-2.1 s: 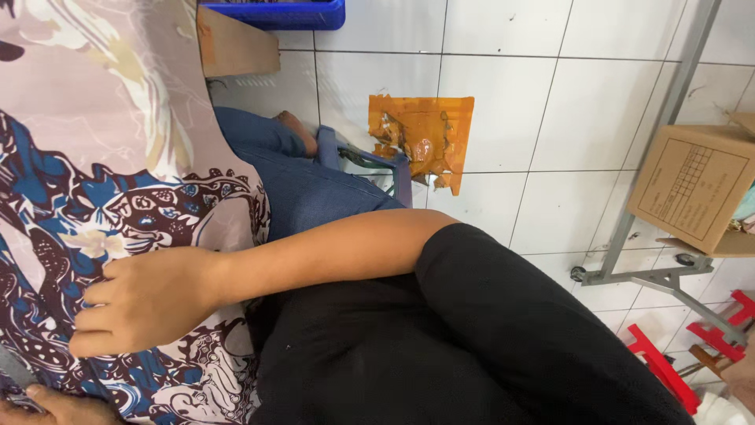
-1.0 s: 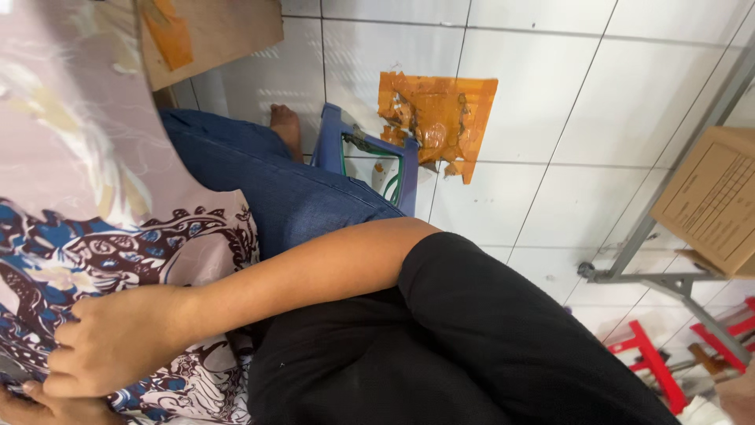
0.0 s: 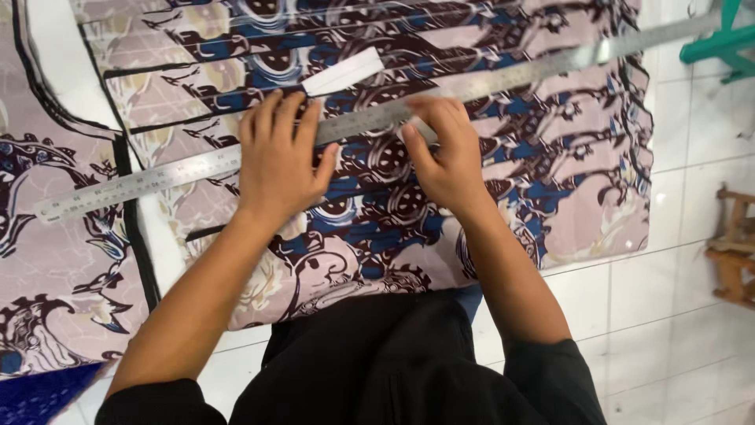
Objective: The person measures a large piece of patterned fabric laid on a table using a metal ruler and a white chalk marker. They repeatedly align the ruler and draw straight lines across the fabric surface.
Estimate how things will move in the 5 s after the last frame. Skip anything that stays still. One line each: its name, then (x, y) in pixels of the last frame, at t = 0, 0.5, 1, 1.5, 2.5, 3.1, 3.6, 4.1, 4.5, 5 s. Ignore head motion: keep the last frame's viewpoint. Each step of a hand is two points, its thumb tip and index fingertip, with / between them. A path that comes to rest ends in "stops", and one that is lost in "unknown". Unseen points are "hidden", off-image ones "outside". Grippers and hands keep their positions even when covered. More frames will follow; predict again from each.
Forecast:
white paper strip template: (343, 72) (375, 39) (378, 39) (376, 31) (366, 26) (364, 28) (363, 25) (366, 24) (366, 28) (361, 29)
white tailor's chalk: (421, 129) (410, 63) (409, 69) (399, 67) (386, 75) (389, 73) (390, 72) (392, 69) (366, 4) (347, 12)
left hand: (332, 147)/(313, 104) (368, 107)/(352, 68) (375, 110)/(358, 68) (385, 106)/(355, 58) (386, 98)/(352, 50) (393, 103)/(348, 54) (392, 102)/(349, 55) (392, 86)/(347, 37) stops
right hand: (411, 131)/(414, 120) (401, 63)/(406, 58) (401, 69)/(403, 57) (393, 64)/(396, 54) (379, 72)/(382, 68) (381, 70)/(385, 70) (382, 67)/(386, 67) (385, 65)/(388, 65) (370, 4)/outside (357, 12)/(347, 3)

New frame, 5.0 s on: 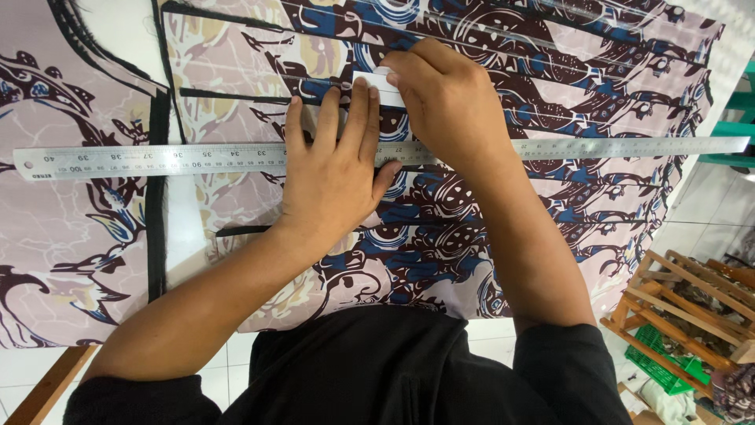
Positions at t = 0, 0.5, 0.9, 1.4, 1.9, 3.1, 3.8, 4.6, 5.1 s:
white paper strip template: (389, 91) (401, 91) (411, 90) (442, 108) (538, 125) (576, 120) (581, 122) (588, 124) hidden
white tailor's chalk: (385, 71) (346, 59) (508, 165) (522, 232) (518, 239) (536, 244) (594, 104) (633, 174) (558, 233)
left hand: (398, 164)/(370, 92) (399, 162)/(368, 98) (406, 169)/(382, 90) (420, 184)/(411, 109) (515, 196)/(514, 128) (549, 189)/(558, 124) unknown
right hand: (396, 76)/(389, 63) (356, 61)/(347, 47) (505, 164)/(507, 160) (517, 232)/(523, 228) (514, 238)/(521, 235) (533, 242)/(542, 236) (603, 113)/(606, 109) (626, 173)/(631, 169) (555, 231)/(559, 228)

